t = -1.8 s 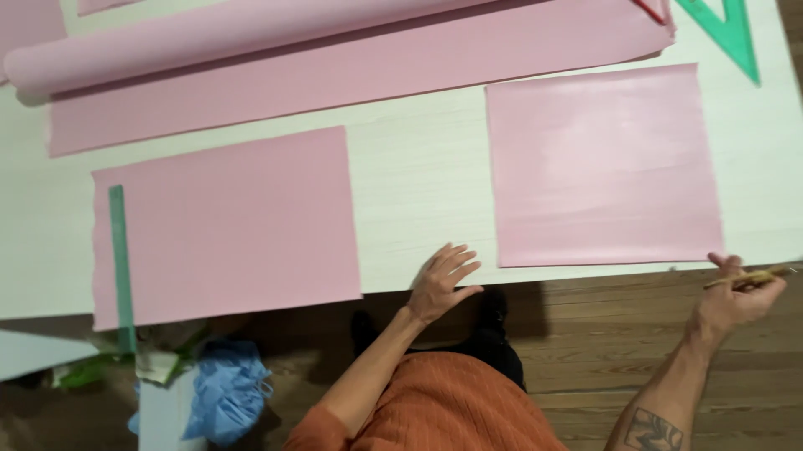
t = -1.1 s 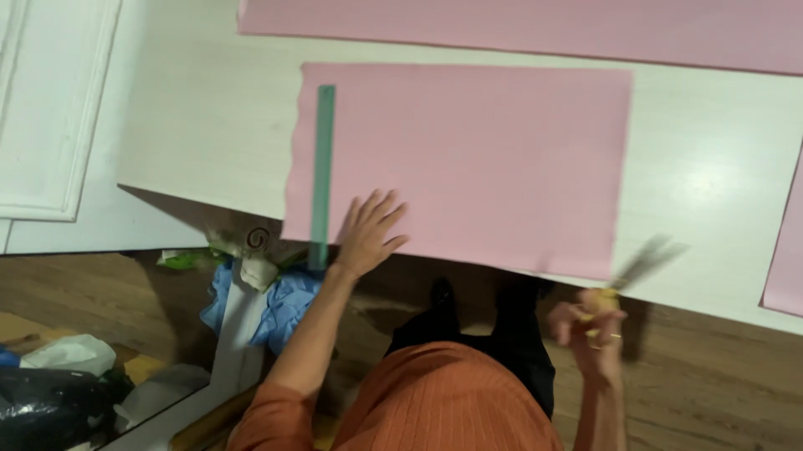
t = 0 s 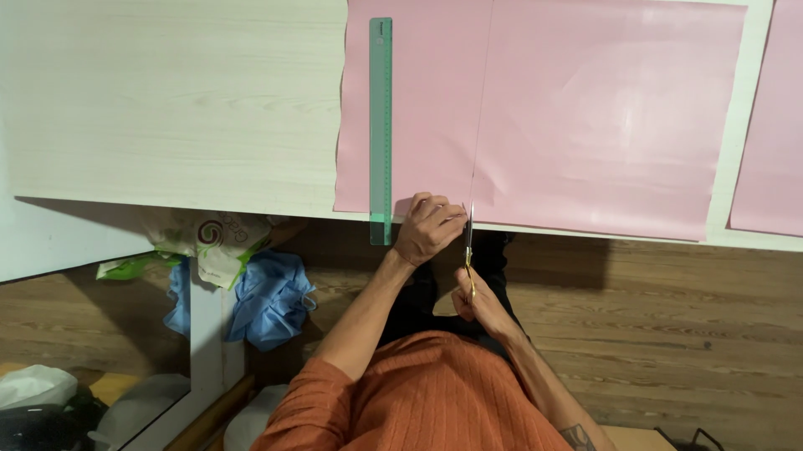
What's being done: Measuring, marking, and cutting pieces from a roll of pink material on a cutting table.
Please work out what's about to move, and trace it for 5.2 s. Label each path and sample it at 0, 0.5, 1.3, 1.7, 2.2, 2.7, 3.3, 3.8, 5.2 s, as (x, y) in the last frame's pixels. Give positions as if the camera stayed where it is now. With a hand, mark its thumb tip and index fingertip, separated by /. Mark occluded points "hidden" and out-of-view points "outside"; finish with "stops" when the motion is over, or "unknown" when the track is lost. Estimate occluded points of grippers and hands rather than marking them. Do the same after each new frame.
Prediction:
gold-handled scissors: (468, 253) (467, 250) (468, 250) (468, 250) (470, 244) (471, 237) (474, 233) (476, 229) (480, 212)
right hand: (461, 272)/(461, 289) (459, 270)/(458, 285) (460, 269)/(464, 286) (458, 270)/(461, 286) (462, 264)/(466, 281) (464, 256)/(466, 272) (466, 251)/(457, 262) (470, 247)/(463, 262) (483, 219)/(465, 242)

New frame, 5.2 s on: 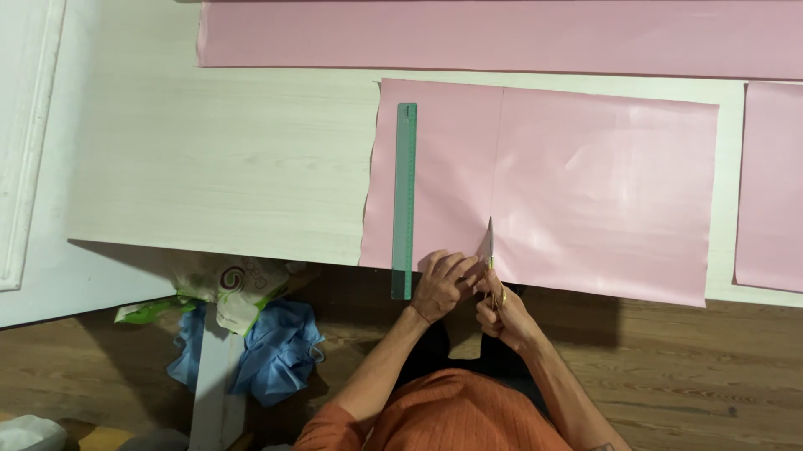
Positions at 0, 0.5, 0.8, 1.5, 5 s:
left hand: (476, 286)/(480, 268) (483, 290)/(479, 267) (482, 293)/(483, 268) (479, 286)/(486, 257) outside
right hand: (494, 271)/(476, 292) (508, 267)/(486, 292) (514, 268)/(489, 295) (492, 263)/(481, 285) unknown

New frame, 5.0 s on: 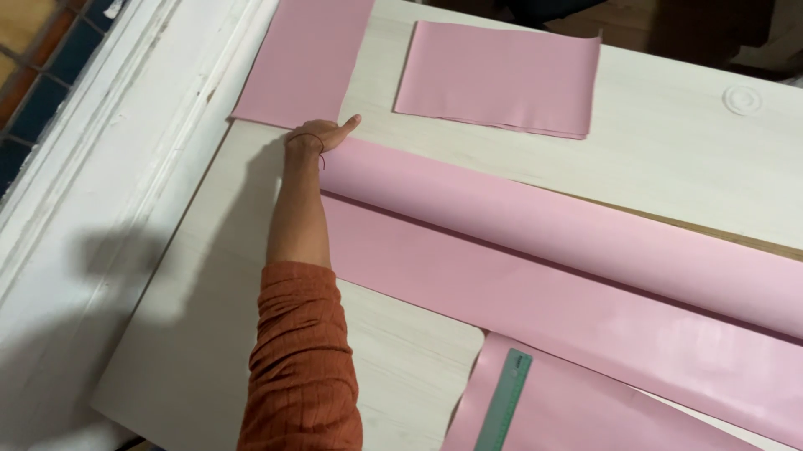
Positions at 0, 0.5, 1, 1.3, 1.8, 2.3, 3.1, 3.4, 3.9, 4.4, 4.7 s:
large pink sheet: (602, 420) (602, 420) (602, 420) (602, 420) outside outside outside outside stops
left hand: (359, 119)/(335, 131) (366, 115)/(343, 119) (507, 407)/(497, 396) outside outside outside outside outside outside outside outside

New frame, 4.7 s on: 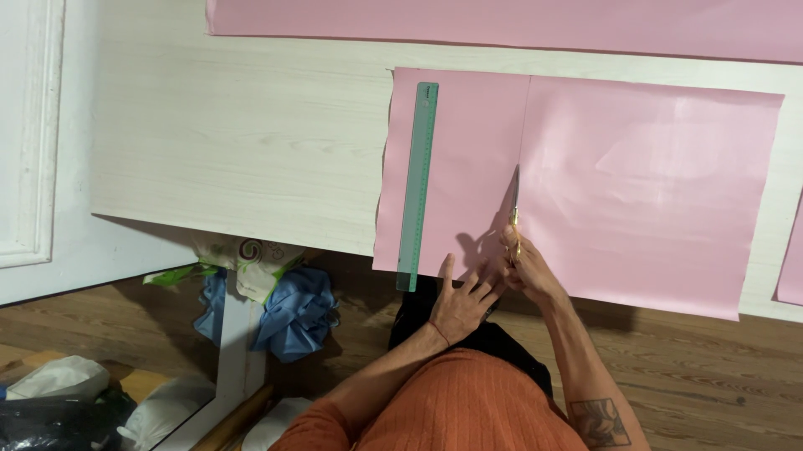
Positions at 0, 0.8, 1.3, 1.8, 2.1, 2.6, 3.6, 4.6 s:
gold-handled scissors: (514, 214) (517, 187) (522, 169) (527, 145) (529, 126) (531, 105) (562, 182) (390, 191)
green straight ruler: (418, 187) (418, 187) (418, 187) (418, 187) (418, 187) (418, 187) (411, 168) (388, 166)
large pink sheet: (573, 189) (573, 192) (575, 194) (577, 195) (578, 192) (578, 190) (617, 180) (617, 180)
narrow pink piece with wavy edge: hidden hidden hidden hidden hidden hidden (444, 163) (355, 147)
left hand: (491, 309)/(496, 290) (487, 311)/(498, 290) (492, 315)/(501, 289) (499, 318)/(504, 286) (500, 319)/(505, 287) (498, 315)/(505, 289) (414, 260)/(433, 235) (390, 218)/(375, 186)
right hand: (512, 227)/(502, 249) (515, 201)/(500, 216) (521, 184)/(507, 200) (524, 158)/(509, 187) (527, 141)/(512, 172) (530, 116)/(528, 151) (535, 200)/(544, 203) (405, 210)/(418, 184)

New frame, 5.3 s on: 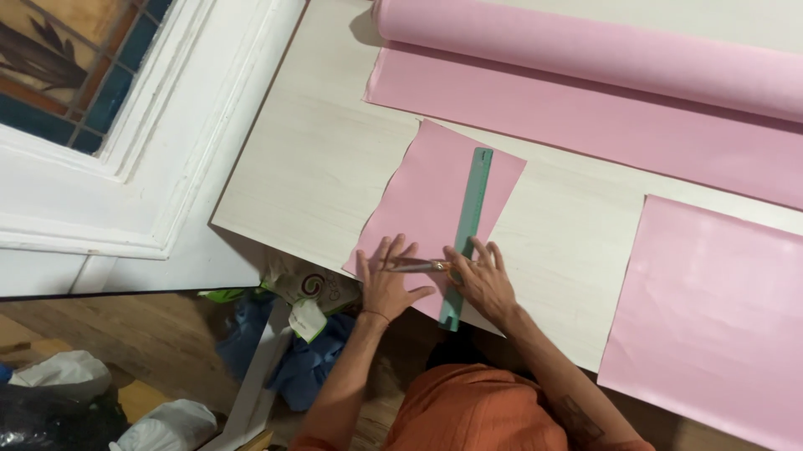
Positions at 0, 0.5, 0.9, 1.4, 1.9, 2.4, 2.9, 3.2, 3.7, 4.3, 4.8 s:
gold-handled scissors: (438, 266) (485, 262) (562, 240) (543, 252) stops
green straight ruler: (467, 238) (492, 235) (496, 251) stops
large pink sheet: (721, 319) (721, 319) (721, 319) (721, 319) (681, 329) outside outside outside outside outside outside
narrow pink piece with wavy edge: (434, 215) (297, 176) (296, 164) stops
left hand: (433, 293)/(413, 244) (307, 239)/(283, 202) (366, 200)/(357, 174) (571, 304)/(569, 285) (577, 322)/(555, 277) (684, 365)/(670, 316) (790, 432)/outside (796, 439)/outside (799, 432)/outside outside (771, 381)/(742, 330)
right hand: (449, 280)/(448, 245) (490, 287)/(499, 252) (550, 270)/(564, 259) (645, 318)/(660, 308) (717, 370)/(752, 370) outside outside outside outside outside outside

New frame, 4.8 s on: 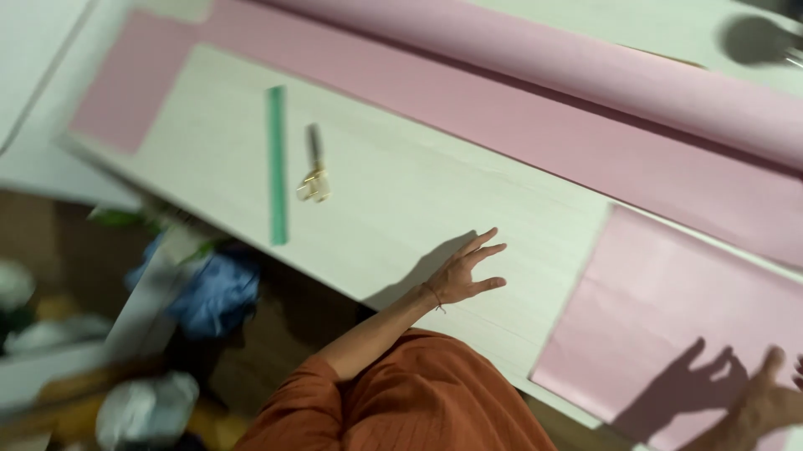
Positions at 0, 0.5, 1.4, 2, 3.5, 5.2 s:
green straight ruler: (277, 165) (277, 165) (362, 151) (391, 197) (364, 247) (357, 242)
narrow pink piece with wavy edge: (133, 80) (133, 80) (188, 102) (267, 125) (283, 136) (262, 141)
left hand: (504, 286)/(505, 247) (363, 233)/(360, 216) (222, 160)/(216, 152) (269, 158)/(290, 134) (300, 250)/(308, 230) (291, 241)/(287, 217)
right hand: (744, 351)/(767, 355) (528, 231)/(542, 225) (385, 181)/(395, 173) (418, 238)/(424, 226) (373, 263)/(388, 245) unknown

